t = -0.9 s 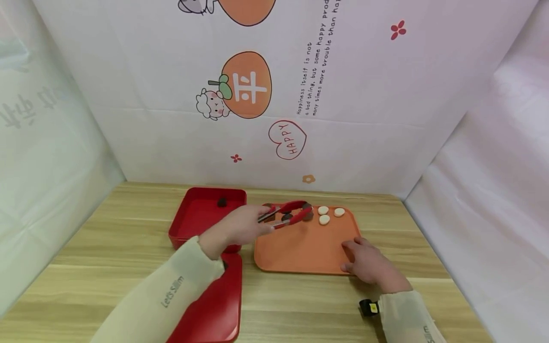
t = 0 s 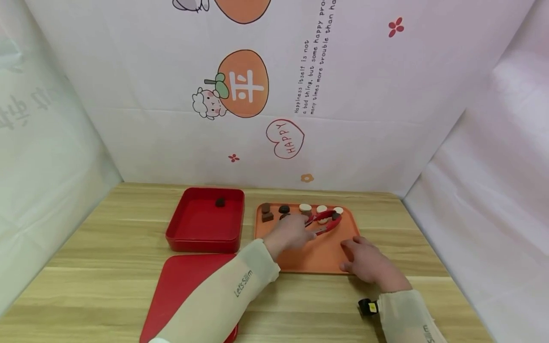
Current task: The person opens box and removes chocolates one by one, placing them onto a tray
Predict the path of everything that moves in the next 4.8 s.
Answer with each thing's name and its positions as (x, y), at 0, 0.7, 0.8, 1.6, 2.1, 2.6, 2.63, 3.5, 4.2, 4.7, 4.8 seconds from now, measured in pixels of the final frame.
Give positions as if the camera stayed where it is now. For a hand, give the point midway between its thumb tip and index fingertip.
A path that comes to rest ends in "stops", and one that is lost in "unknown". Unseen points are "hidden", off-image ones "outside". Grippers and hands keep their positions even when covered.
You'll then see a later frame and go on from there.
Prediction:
red-tipped metal tongs: (312, 227) (317, 228) (317, 228) (272, 213) (204, 203) (192, 210) stops
left hand: (319, 227) (323, 228) (323, 228) (275, 214) (206, 207) (195, 219) (195, 220) (196, 223) (198, 220) (194, 216) (194, 216)

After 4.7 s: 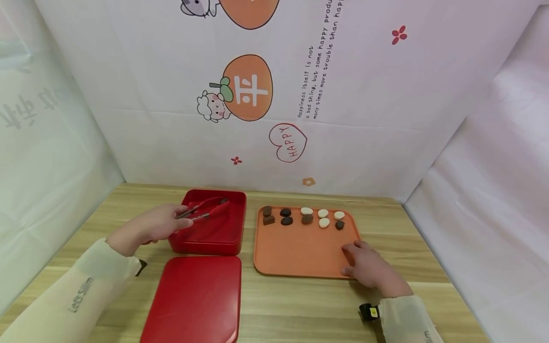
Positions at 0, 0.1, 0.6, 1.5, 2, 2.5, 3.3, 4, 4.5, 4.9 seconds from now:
red-tipped metal tongs: (196, 212) (196, 214) (208, 215) (238, 233) (245, 236) (246, 237) (250, 241) (205, 211) (133, 211) (119, 236)
heart-shaped dark chocolate: (223, 201) (224, 201) (237, 202) (269, 223) (273, 229) stops
left hand: (196, 217) (197, 217) (207, 219) (239, 244) (247, 243) (247, 244) (251, 249) (206, 216) (134, 212) (118, 234)

